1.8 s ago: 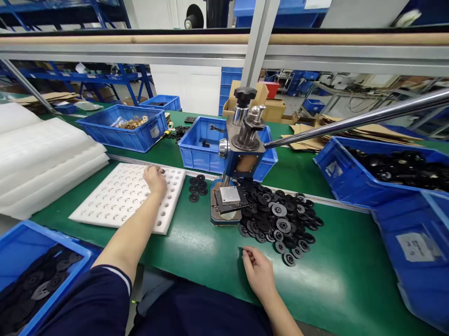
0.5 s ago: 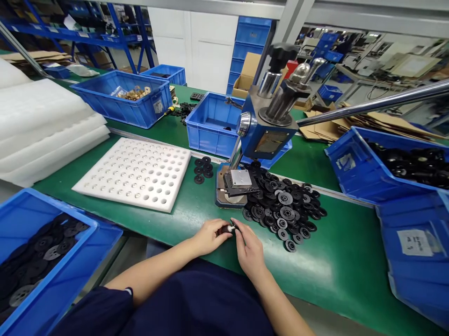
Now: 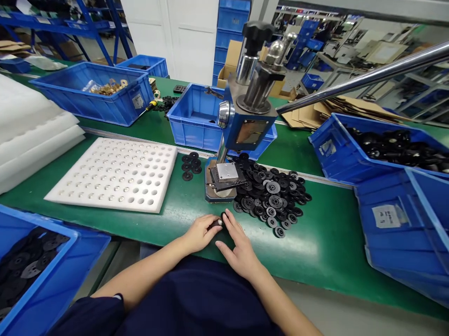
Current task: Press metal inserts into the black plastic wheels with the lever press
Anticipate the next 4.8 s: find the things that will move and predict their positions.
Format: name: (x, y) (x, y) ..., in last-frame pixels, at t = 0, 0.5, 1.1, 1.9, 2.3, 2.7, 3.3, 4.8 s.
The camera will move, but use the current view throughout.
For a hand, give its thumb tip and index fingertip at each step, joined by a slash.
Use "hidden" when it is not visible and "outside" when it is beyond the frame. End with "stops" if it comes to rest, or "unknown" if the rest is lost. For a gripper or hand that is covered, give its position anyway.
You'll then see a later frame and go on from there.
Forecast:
metal insert with white tip: (217, 223) (214, 211) (213, 213) hidden hidden hidden (198, 191) (231, 157)
large black plastic wheel: (222, 219) (215, 211) (214, 212) (216, 224) (216, 225) (216, 224) (203, 191) (230, 166)
small black plastic wheel: hidden (259, 213) (230, 225) (219, 223) (218, 224) (219, 223) (207, 192) (230, 169)
left hand: (220, 226)/(222, 223) (215, 217)/(216, 217) (216, 218)/(214, 221) (219, 224)/(221, 225) (218, 225)/(221, 225) (216, 224)/(218, 228) (210, 203)/(207, 193) (235, 164)/(234, 160)
right hand: (219, 241)/(223, 215) (254, 216)/(255, 208) (229, 233)/(228, 227) (219, 229)/(220, 216) (217, 230)/(218, 220) (217, 228)/(218, 217) (240, 222)/(237, 219) unknown

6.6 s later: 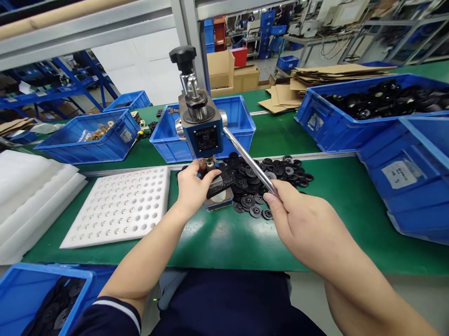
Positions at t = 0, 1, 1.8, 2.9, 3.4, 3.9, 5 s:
metal insert with white tip: (210, 164) (210, 163) (224, 233) (161, 145) hidden hidden hidden
large black plastic wheel: hidden hidden (223, 233) (163, 142) hidden hidden hidden
small black plastic wheel: hidden hidden (224, 232) (163, 141) hidden hidden hidden
steel press lever with red knob: (254, 166) (258, 174) outside stops
left hand: (217, 168)/(210, 170) (216, 165)/(206, 168) (221, 235)/(226, 231) (171, 148)/(166, 148) (161, 201)/(155, 196) (133, 220)/(127, 218) unknown
right hand: (269, 195)/(267, 190) (272, 197)/(269, 193) (225, 238)/(226, 233) (226, 231)/(225, 229) (229, 229)/(225, 231) (229, 232)/(227, 232) (232, 233)/(229, 229)

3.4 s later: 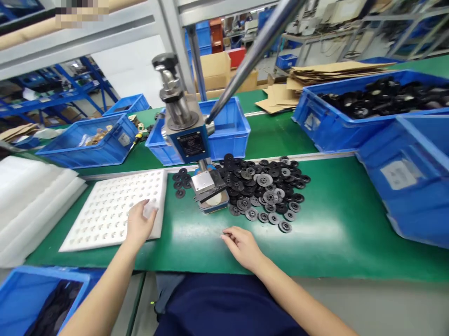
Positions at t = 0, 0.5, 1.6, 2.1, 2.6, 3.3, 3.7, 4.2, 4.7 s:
metal insert with white tip: hidden (121, 229) hidden hidden (185, 227) (212, 230) stops
large black plastic wheel: hidden hidden hidden hidden (276, 197) (267, 197) (220, 223) (217, 225) (211, 226)
left hand: (156, 206)/(151, 200) (129, 225)/(124, 223) unknown
right hand: (223, 234)/(220, 236) (223, 237)/(222, 236) (227, 237)/(225, 233) (275, 198)/(281, 194) (272, 199)/(276, 197) (269, 196)/(266, 194) (222, 224)/(218, 216) (223, 228)/(214, 221) (217, 238)/(209, 228)

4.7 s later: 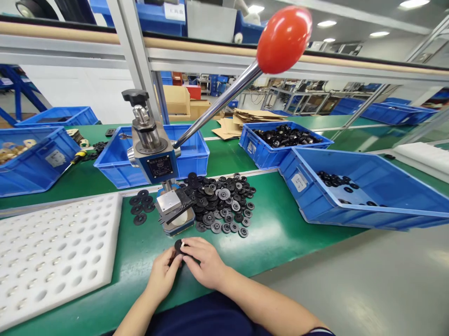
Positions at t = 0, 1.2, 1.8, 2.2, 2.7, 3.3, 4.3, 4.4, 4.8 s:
metal insert with white tip: (180, 249) (182, 254) (184, 256) (186, 254) (180, 251) (177, 249) (137, 220) (155, 232) (192, 246)
large black plastic wheel: (180, 245) (187, 247) (188, 250) (192, 243) (196, 243) (188, 253) (131, 219) stops
left hand: (183, 254)/(184, 255) (188, 255)/(188, 252) (191, 256)/(191, 253) (190, 256)/(190, 254) (183, 252)/(182, 252) (182, 254)/(181, 249) (143, 222)/(142, 218) (158, 232)/(156, 228) (195, 250)/(195, 245)
right hand: (187, 257)/(178, 248) (200, 258)/(185, 248) (195, 251)/(189, 246) (197, 247)/(195, 244) (200, 239)/(203, 239) (204, 244)/(201, 241) (208, 241)/(208, 236) (217, 233)/(220, 221) (228, 225)/(229, 217)

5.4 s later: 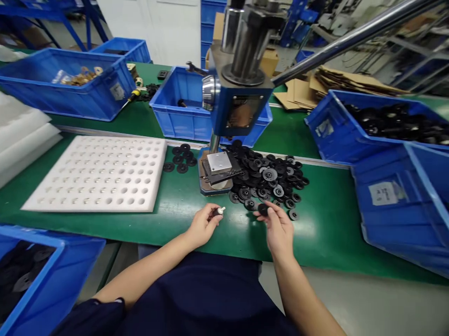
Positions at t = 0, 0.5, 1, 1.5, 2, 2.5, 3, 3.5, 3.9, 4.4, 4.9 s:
small black plastic wheel: (264, 209) (242, 215) (243, 216) hidden hidden hidden (267, 215) (267, 215) (256, 215) (244, 216) (241, 214)
large black plastic wheel: (249, 204) (249, 204) (249, 204) (256, 203) (255, 203) (241, 207) (231, 213) (226, 212) (220, 208) stops
right hand: (267, 210)/(267, 202) (239, 217)/(240, 209) (240, 218)/(238, 214) (250, 204)/(256, 198) (252, 206)/(255, 199) (241, 209)/(239, 200) (235, 217)/(229, 209) (229, 227)/(227, 211) (250, 220)/(250, 209) (236, 219)/(239, 211) (233, 216)/(240, 204)

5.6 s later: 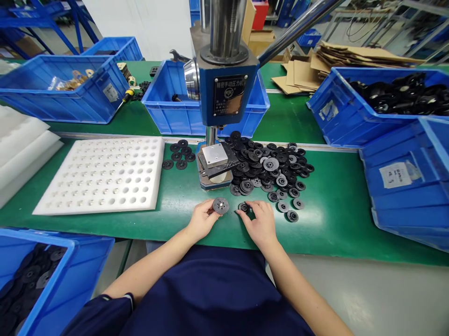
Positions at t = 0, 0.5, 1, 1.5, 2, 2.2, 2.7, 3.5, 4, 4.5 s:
steel press lever with red knob: (305, 23) (305, 23) (305, 23) (305, 23) (305, 23) (305, 23) (305, 23) (305, 23) outside hidden
metal insert with white tip: (220, 205) (222, 207) hidden hidden hidden (218, 209) (188, 139) (212, 137) (216, 136) hidden
small black plastic wheel: (243, 207) (241, 204) (223, 210) (223, 210) (225, 208) (228, 205) (208, 150) (215, 155) hidden hidden
large black plastic wheel: (220, 205) (223, 207) (220, 211) (220, 212) (222, 209) (223, 208) (200, 150) (213, 150) hidden hidden
left hand: (222, 211)/(222, 211) (223, 211)/(226, 208) (220, 212)/(226, 209) (221, 213)/(227, 211) (223, 212)/(221, 215) (222, 214)/(217, 213) (201, 145)/(191, 141) (218, 145)/(218, 143) (218, 145)/(222, 143) (221, 145)/(223, 145)
right hand: (238, 209)/(245, 201) (235, 208)/(241, 200) (219, 215)/(224, 203) (219, 215)/(222, 204) (222, 211)/(225, 200) (243, 207)/(235, 199) (245, 208)/(238, 206) unknown

